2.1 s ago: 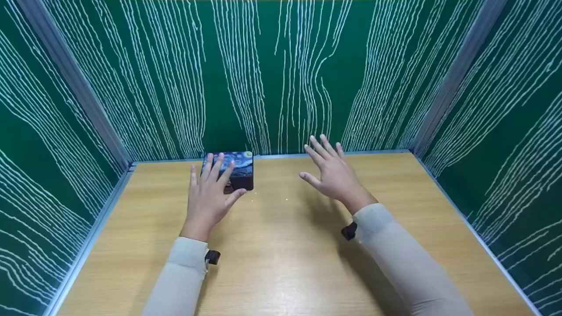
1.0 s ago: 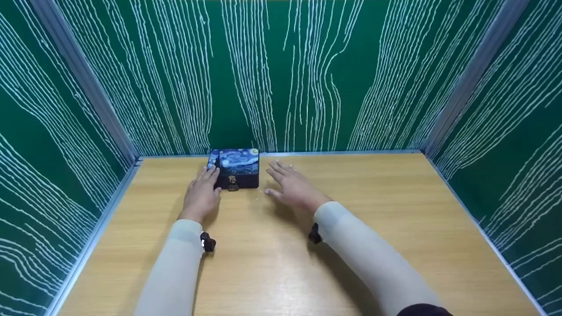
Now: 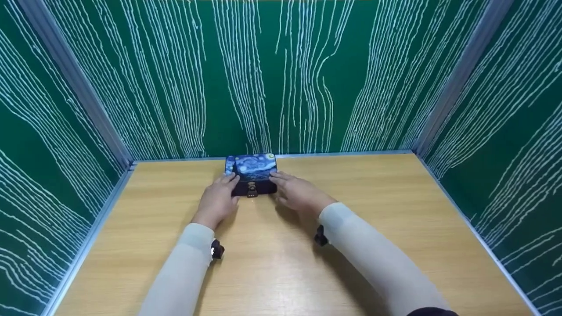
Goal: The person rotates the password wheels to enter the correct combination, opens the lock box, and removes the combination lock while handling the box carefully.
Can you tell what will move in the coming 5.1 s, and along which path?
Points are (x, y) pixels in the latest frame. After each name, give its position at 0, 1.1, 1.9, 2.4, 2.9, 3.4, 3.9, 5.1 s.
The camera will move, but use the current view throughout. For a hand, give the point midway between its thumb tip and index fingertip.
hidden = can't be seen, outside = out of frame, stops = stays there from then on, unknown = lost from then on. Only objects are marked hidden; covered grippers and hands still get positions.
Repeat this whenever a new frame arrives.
Starry Night tin box: (251, 173) (280, 185) (284, 192) stops
small combination padlock: (252, 193) (281, 207) (284, 215) (283, 215) (284, 216) (283, 218) (283, 216) (285, 208)
left hand: (251, 184) (278, 196) (281, 202) (287, 209) (291, 220) (292, 219) (291, 217) (293, 206)
right hand: (284, 186) (313, 194) (317, 201) (303, 214) (303, 225) (299, 221) (301, 217) (299, 207)

